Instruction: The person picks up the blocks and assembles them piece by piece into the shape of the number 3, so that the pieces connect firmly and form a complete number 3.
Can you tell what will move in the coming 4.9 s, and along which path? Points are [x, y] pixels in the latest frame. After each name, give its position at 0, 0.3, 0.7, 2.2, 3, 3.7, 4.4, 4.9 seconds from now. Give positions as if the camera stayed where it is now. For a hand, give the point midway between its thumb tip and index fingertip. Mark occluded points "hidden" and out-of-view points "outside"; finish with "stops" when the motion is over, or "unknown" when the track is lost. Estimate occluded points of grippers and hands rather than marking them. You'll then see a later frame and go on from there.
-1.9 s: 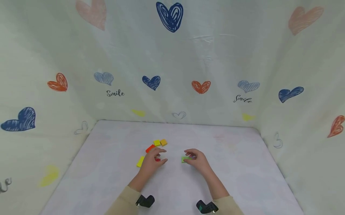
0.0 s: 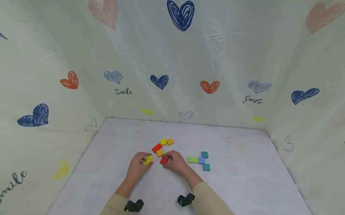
red square block: [164, 161] [168, 160] [179, 160] [206, 172] [205, 175] stops
left hand: [150, 160] [154, 160] [163, 159] [187, 159] stops
right hand: [160, 163] [164, 162] [175, 161] [203, 173] [203, 177] [203, 178] stops

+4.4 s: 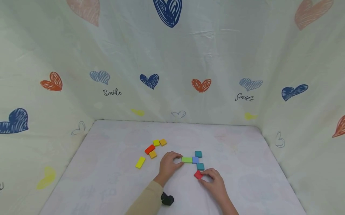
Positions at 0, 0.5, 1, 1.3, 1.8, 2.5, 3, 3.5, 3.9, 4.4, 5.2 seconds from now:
yellow rectangular block: [141, 162] [141, 162] [141, 162] [141, 162] [141, 162] [141, 163] [141, 163] [141, 162] [142, 163] [153, 163] [177, 170]
left hand: [181, 161] [182, 161] [181, 162] [181, 162] [175, 163] [153, 165] [143, 165] [142, 165] [143, 166] [153, 166] [178, 175]

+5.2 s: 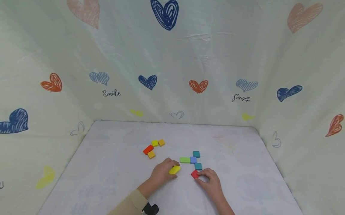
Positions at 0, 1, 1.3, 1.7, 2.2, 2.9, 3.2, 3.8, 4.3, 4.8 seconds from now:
yellow rectangular block: [175, 170] [184, 177] stops
left hand: [176, 174] [186, 183] [184, 182] [179, 181] [177, 180] [179, 179] [179, 179] [179, 178] [164, 166] [151, 161]

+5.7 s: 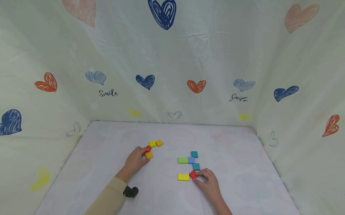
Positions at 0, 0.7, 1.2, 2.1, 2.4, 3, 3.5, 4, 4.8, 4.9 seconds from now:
orange square block: [149, 155] [155, 158] [163, 164] [172, 173] [173, 174] stops
left hand: [147, 158] [154, 161] [162, 168] [171, 178] stops

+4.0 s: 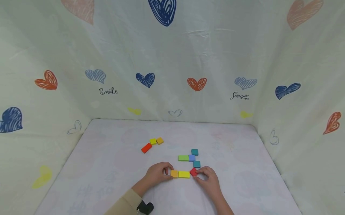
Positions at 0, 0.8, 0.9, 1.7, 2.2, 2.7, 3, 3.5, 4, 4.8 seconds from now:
left hand: [171, 177] [172, 177] [172, 177] [172, 177] [172, 177] [172, 177] [172, 177] [172, 178] [167, 168] [148, 151]
right hand: [193, 176] [193, 177] [193, 177] [193, 177] [186, 176] [185, 178] [185, 178] [186, 176] [188, 160] [164, 146]

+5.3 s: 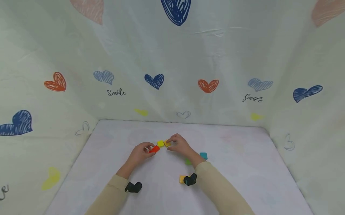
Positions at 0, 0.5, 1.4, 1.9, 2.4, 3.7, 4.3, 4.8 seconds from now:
orange square block: [167, 144] [167, 143] [172, 145] [182, 144] [193, 144] [204, 145] stops
left hand: [152, 152] [151, 152] [158, 153] [170, 155] [180, 158] [187, 162] stops
right hand: [165, 147] [163, 146] [169, 147] [179, 145] [190, 146] [202, 146] stops

